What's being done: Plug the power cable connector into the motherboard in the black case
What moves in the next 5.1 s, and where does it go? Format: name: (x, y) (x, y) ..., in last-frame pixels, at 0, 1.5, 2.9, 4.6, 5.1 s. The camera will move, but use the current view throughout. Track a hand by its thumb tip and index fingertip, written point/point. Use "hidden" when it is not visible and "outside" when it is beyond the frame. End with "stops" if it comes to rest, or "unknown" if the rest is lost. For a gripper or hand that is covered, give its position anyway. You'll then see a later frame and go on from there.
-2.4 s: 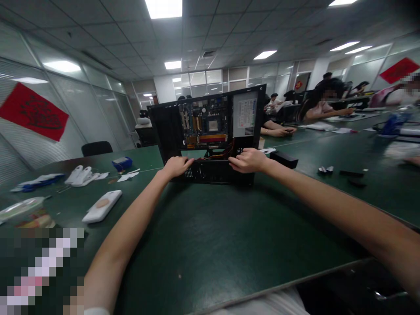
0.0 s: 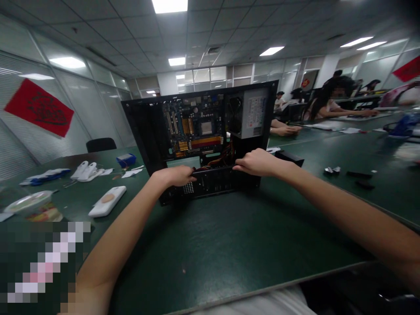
power cable connector with colored wires: (207, 165) (199, 168) (204, 137) (208, 138) (218, 125)
left hand: (196, 180)/(193, 181) (197, 178)/(186, 181) (204, 146)/(211, 128) (208, 144)/(217, 113) (219, 140)/(225, 115)
right hand: (235, 167)/(243, 166) (232, 169)/(241, 167) (215, 128)/(212, 130) (208, 145)/(206, 145) unknown

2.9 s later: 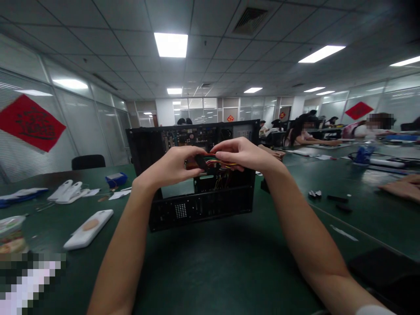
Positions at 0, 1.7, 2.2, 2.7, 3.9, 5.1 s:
power cable connector with colored wires: (202, 162) (205, 163) (214, 151) (212, 147) (211, 173) (203, 183)
left hand: (203, 171)/(209, 155) (206, 169)/(214, 143) (216, 165)/(221, 144) (216, 161)/(216, 138) (218, 184)/(215, 169) (206, 192)/(207, 185)
right hand: (212, 156)/(209, 156) (206, 170)/(204, 170) unknown

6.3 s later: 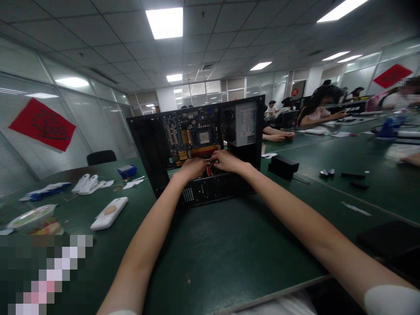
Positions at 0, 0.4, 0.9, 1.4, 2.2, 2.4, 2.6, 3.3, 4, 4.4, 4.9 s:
left hand: (206, 167)/(207, 168) (204, 173)/(205, 173) (202, 162)/(200, 163) (201, 162)/(199, 163) (201, 162)/(200, 163) (200, 161)/(200, 161) (200, 162)/(201, 162) (205, 166)/(201, 166) stops
right hand: (214, 164)/(210, 163) (215, 173)/(214, 171) (212, 163)/(212, 162) (212, 164)/(213, 164) (213, 165)/(214, 165) (213, 162)/(213, 162) (207, 160)/(207, 159) (210, 163)/(208, 159) stops

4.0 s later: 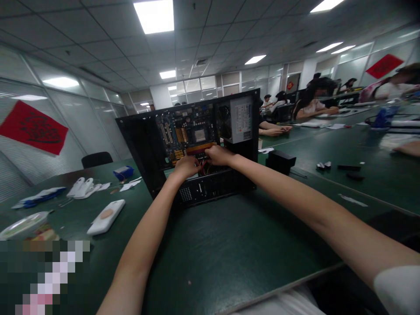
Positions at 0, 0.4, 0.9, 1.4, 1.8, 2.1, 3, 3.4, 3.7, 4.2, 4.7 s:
left hand: (202, 166)/(199, 168) (202, 167)/(199, 167) (201, 167)/(199, 167) (201, 167)/(199, 167) (200, 166)/(199, 167) (201, 164)/(199, 166) (201, 158)/(196, 163) stops

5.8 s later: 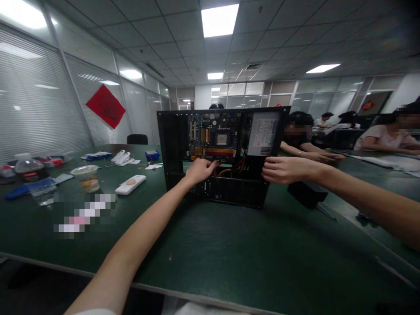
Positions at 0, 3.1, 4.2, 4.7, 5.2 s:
black computer case: (220, 156) (161, 155) hidden hidden (198, 156)

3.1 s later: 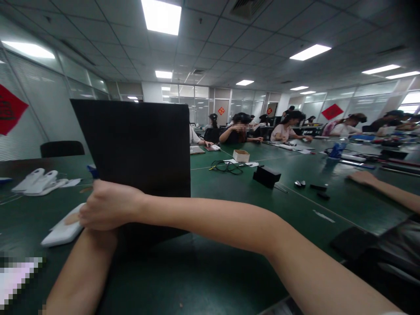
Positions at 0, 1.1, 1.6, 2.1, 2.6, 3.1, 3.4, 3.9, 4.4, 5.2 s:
black computer case: (141, 171) hidden hidden (184, 163) (194, 159) (198, 152) (193, 154) (193, 155) (189, 156) (198, 158)
power cable connector with colored wires: (204, 171) (204, 171) (204, 171) (204, 171) (204, 171) (204, 171) (204, 171) (204, 171) (203, 170) (192, 154)

